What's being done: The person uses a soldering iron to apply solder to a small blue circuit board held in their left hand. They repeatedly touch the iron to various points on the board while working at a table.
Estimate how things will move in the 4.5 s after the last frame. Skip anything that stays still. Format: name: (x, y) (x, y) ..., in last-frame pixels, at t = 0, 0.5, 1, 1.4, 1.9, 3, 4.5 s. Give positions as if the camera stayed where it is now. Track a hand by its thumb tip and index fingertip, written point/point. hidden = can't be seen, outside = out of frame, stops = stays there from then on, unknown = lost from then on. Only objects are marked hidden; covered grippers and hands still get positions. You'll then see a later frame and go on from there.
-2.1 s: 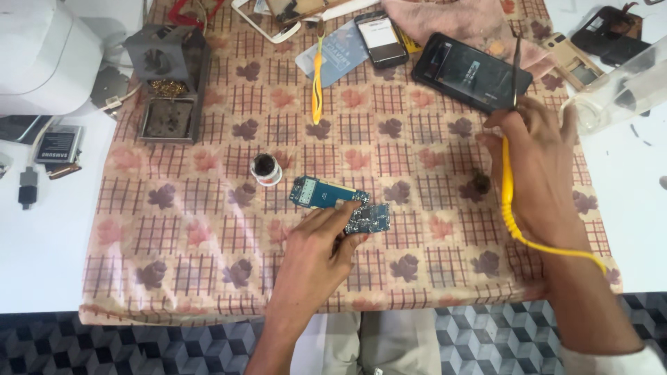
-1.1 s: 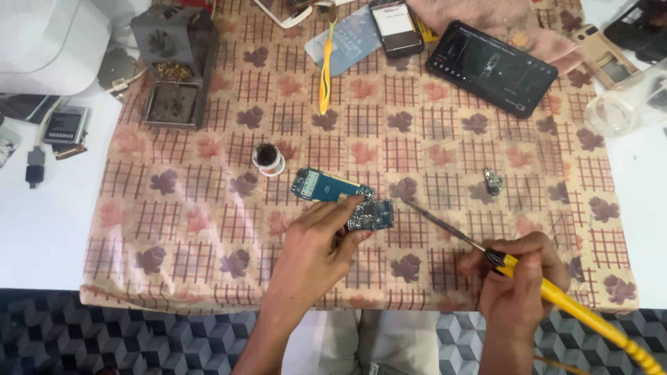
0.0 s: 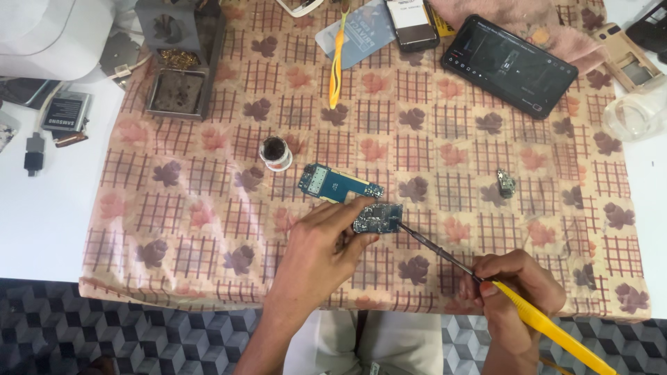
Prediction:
yellow soldering iron: (521, 306) (522, 306) (522, 309) (518, 302) (523, 295) (522, 293) (531, 290)

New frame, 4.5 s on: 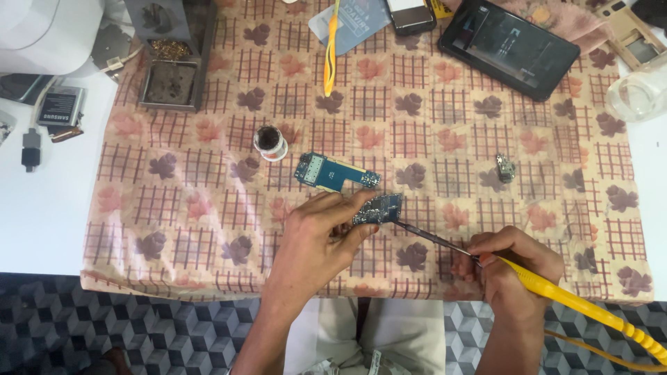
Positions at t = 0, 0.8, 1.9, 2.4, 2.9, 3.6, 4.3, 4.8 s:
yellow soldering iron: (529, 279) (515, 288) (518, 285) (520, 280) (516, 280) (513, 282) (506, 289) (516, 279)
left hand: (371, 230)/(374, 187) (371, 230)/(371, 189) (374, 231)/(370, 191) (372, 232)/(367, 191) (364, 229)/(362, 183) (375, 235)/(362, 179) (371, 229)/(361, 184) (373, 229)/(365, 189)
right hand: (490, 259)/(478, 251) (476, 262)/(465, 258) (479, 258)/(471, 257) (484, 260)/(470, 256) (479, 259)/(467, 254) (474, 260)/(462, 255) (466, 269)/(458, 261) (477, 262)/(464, 256)

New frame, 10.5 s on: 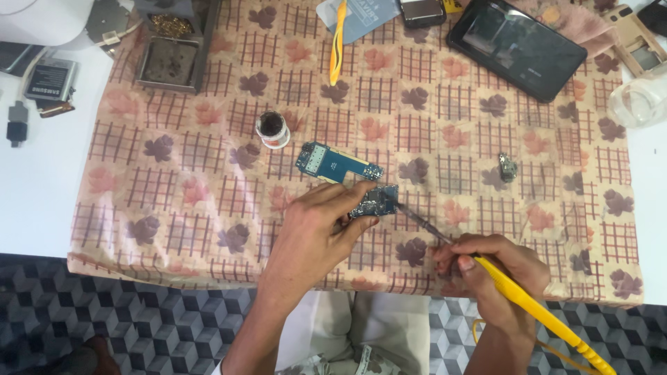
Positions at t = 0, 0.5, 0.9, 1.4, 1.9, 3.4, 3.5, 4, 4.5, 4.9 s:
right hand: (463, 256)/(460, 248) (464, 254)/(460, 250) (462, 255)/(458, 251) (459, 260)/(455, 251) (460, 262)/(454, 254) (469, 260)/(475, 262) (468, 255)/(477, 254) (466, 258)/(475, 257) (464, 258)/(474, 258) (463, 259)/(473, 262)

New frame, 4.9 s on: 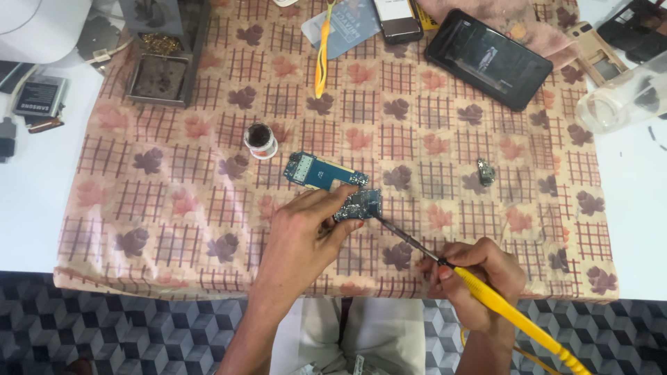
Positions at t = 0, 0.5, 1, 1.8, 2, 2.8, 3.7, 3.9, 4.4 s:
yellow soldering iron: (478, 289) (486, 286) stops
right hand: (448, 262)/(458, 265) (454, 261)/(464, 263) (454, 261)/(462, 262) (451, 256)/(460, 259) (451, 258)/(460, 261) (457, 256)/(464, 259) stops

